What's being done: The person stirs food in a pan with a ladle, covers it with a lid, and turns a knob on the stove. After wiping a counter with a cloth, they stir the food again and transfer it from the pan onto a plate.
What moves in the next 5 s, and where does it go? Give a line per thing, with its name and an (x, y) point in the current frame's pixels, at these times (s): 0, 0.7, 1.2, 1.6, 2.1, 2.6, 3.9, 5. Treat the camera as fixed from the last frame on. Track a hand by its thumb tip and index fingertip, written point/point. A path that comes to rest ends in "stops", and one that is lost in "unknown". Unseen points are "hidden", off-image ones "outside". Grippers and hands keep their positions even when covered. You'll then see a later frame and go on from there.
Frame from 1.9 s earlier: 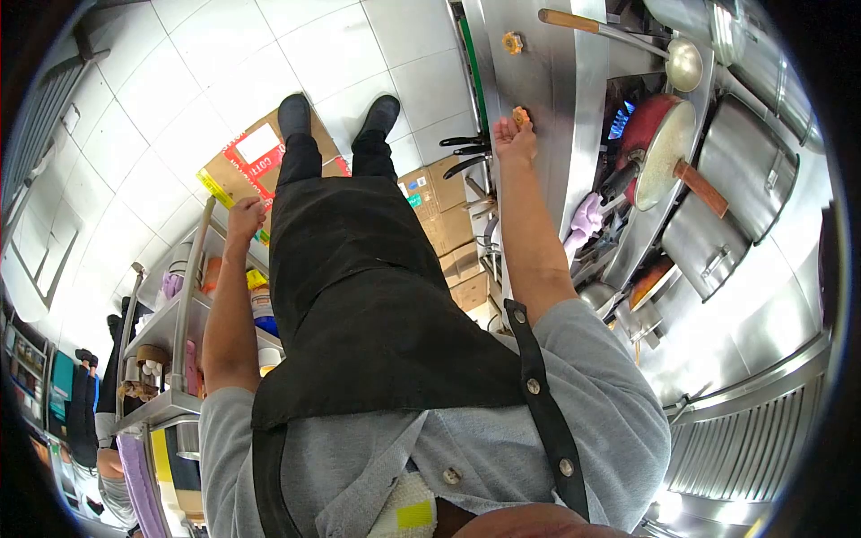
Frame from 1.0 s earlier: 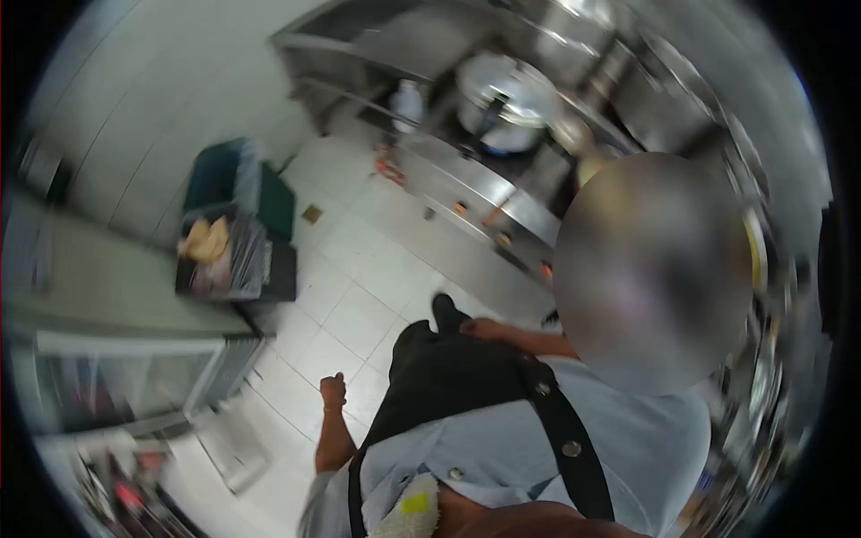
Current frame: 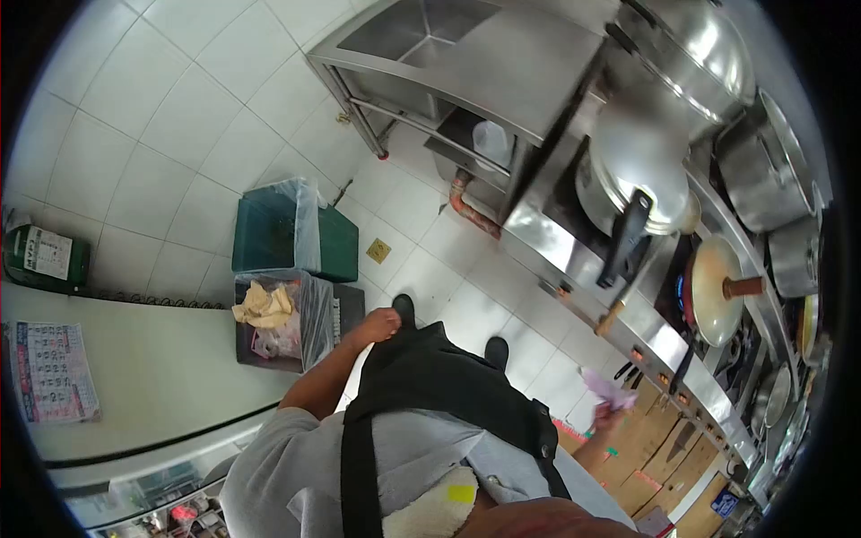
purple cleaning cloth: (609, 390) (360, 92) (461, 47) (521, 24) (543, 10) (457, 56) (480, 86) (483, 91)
left hand: (400, 323)/(399, 325) (354, 76)/(366, 74) (458, 58)/(458, 44) (517, 22)/(522, 20) (538, 13)/(545, 11) (454, 60)/(463, 59) (473, 99)/(482, 90) (496, 336)/(495, 330)
right hand: (629, 397)/(615, 390) (441, 229)/(442, 239) (490, 282)/(487, 289) (461, 231)/(453, 239) (442, 178)/(433, 182) (411, 188)/(404, 193) (149, 95)/(155, 73) (418, 431)/(419, 427)

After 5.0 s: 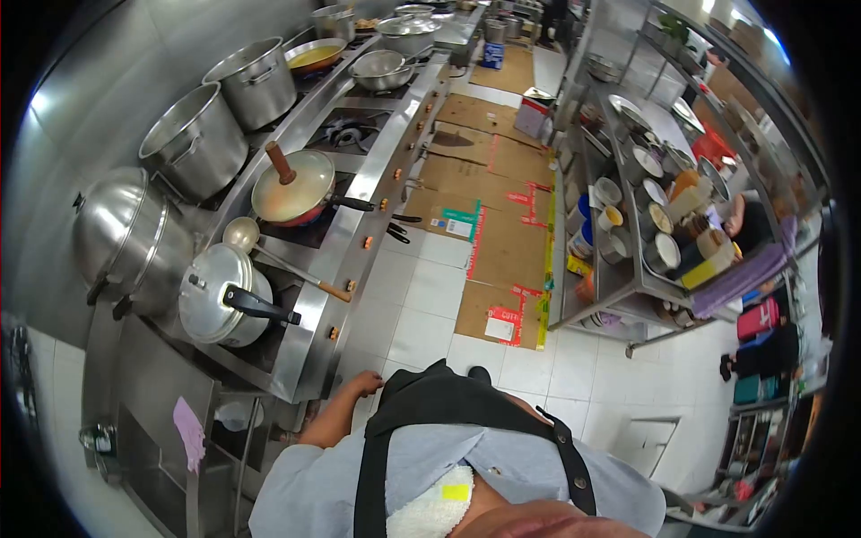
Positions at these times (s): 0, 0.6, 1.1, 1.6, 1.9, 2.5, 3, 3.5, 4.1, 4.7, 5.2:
left hand: (385, 383)/(383, 384) (438, 416)/(436, 418) (445, 415)/(445, 424) (442, 410)/(445, 409) stops
right hand: (493, 414)/(493, 414) (531, 358)/(532, 362) (543, 352)/(544, 354) (537, 365)/(539, 364) (541, 354)/(546, 359) (547, 362)/(547, 362) (544, 363)/(544, 362) stops

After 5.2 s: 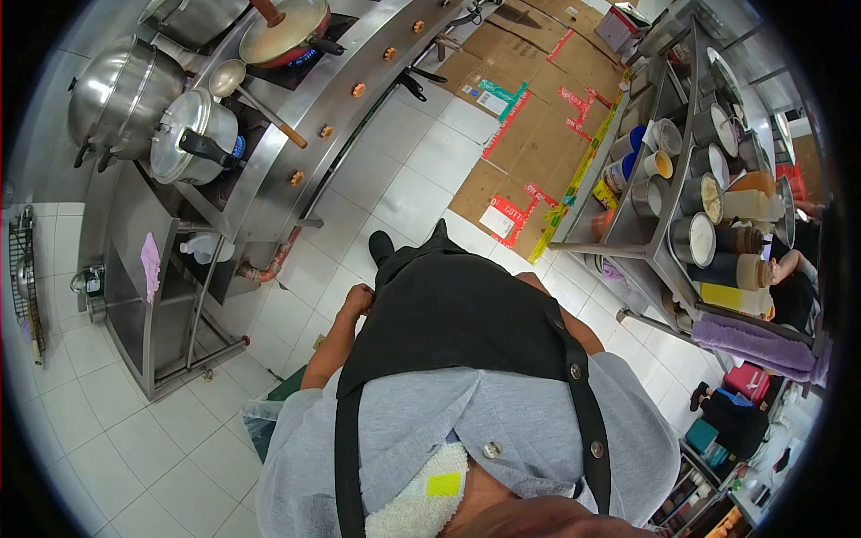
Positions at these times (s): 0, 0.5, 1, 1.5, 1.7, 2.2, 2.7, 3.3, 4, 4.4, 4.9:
left hand: (369, 295)/(374, 293) (370, 294)/(374, 291) (371, 293)/(375, 291) (371, 293)/(375, 291) (371, 293)/(375, 291) (371, 291)/(375, 291) (371, 290)/(375, 290) (372, 290)/(375, 289) (372, 288)/(374, 288) (344, 226)/(346, 224) (283, 116)/(263, 117)
right hand: (507, 288)/(506, 284) (507, 288)/(506, 283) (507, 288)/(506, 283) (507, 287)/(506, 283) (509, 289)/(507, 284) (508, 287)/(507, 283) (510, 289)/(508, 284) (509, 290)/(508, 284) (509, 284)/(512, 280) (501, 221)/(500, 227) (313, 14)/(319, 11)

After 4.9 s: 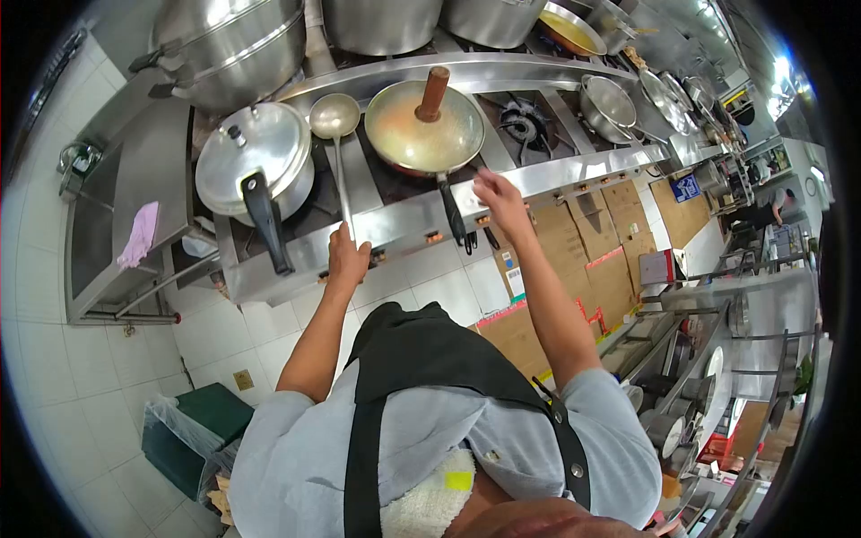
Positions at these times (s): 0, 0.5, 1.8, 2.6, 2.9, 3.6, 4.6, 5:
steel ladle with wooden handle: (342, 186) (358, 171) (412, 168) (421, 172) (452, 173) (681, 271) (747, 324) (745, 346)
glass lid with wooden handle: (424, 124) (423, 124) (537, 129) (537, 129) (537, 129) (537, 129) hidden hidden
red frying pan with black handle: (424, 133) (424, 133) (424, 133) (426, 133) (485, 175) (670, 292) (751, 357) (742, 382)
stir-fried noodles and vegetables: hidden hidden (447, 121) (446, 124) (522, 172) (699, 305) (757, 347) (749, 370)
left hand: (364, 245)/(344, 224) (377, 184)/(379, 185) (397, 206)/(396, 175) (408, 206)/(400, 181) (441, 214)/(432, 188) (670, 281)/(675, 269) (744, 325)/(740, 326) (740, 347)/(738, 346)
right hand: (477, 188)/(481, 176) (433, 89)/(443, 73) (552, 187)/(553, 185) (456, 200)/(463, 208) (527, 261)/(525, 265) (661, 346)/(658, 346) (732, 356)/(731, 361) (724, 381)/(721, 383)

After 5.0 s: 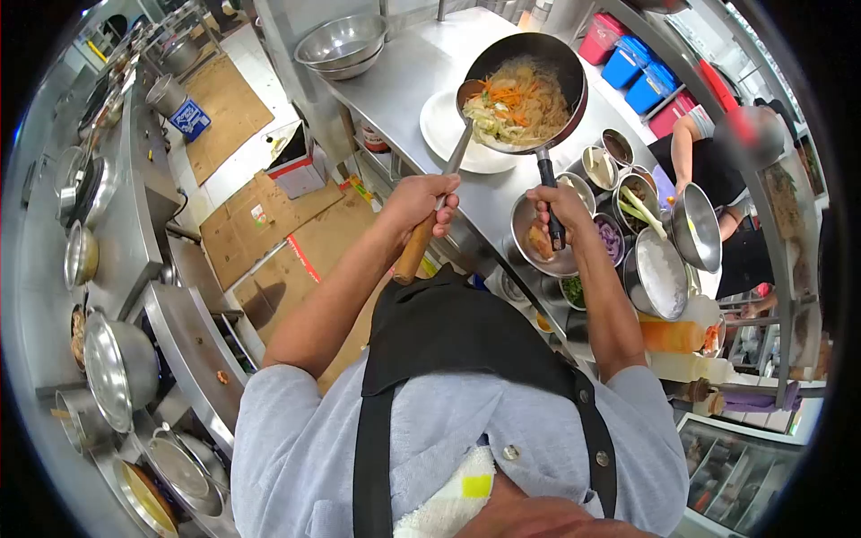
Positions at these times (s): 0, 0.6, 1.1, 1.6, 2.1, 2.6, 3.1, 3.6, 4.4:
steel ladle with wooden handle: (453, 161) (413, 146) (430, 132) (433, 144) (417, 142) (474, 114) (447, 106) (422, 114) (401, 122)
red frying pan with black handle: (525, 93) (490, 73) (481, 69) (483, 69) (498, 63) (490, 56) (487, 50) (489, 47) (501, 41)
stir-fried noodles and vegetables: (517, 105) (490, 109) (478, 121) (471, 124) stops
left hand: (456, 178)/(453, 196) (400, 186)/(398, 176) (397, 169)/(407, 142) (391, 188)/(399, 159) (377, 190)/(382, 162) (440, 168)/(440, 138) (414, 166)/(413, 135) (393, 158)/(395, 132) (356, 174)/(361, 155)
right hand: (530, 192)/(535, 201) (519, 185)/(530, 193) (519, 184)/(530, 192) (520, 183)/(532, 190) (535, 184)/(544, 190) (532, 184)/(541, 188) (527, 181)/(538, 184) (529, 180)/(539, 182) (525, 165)/(535, 171)

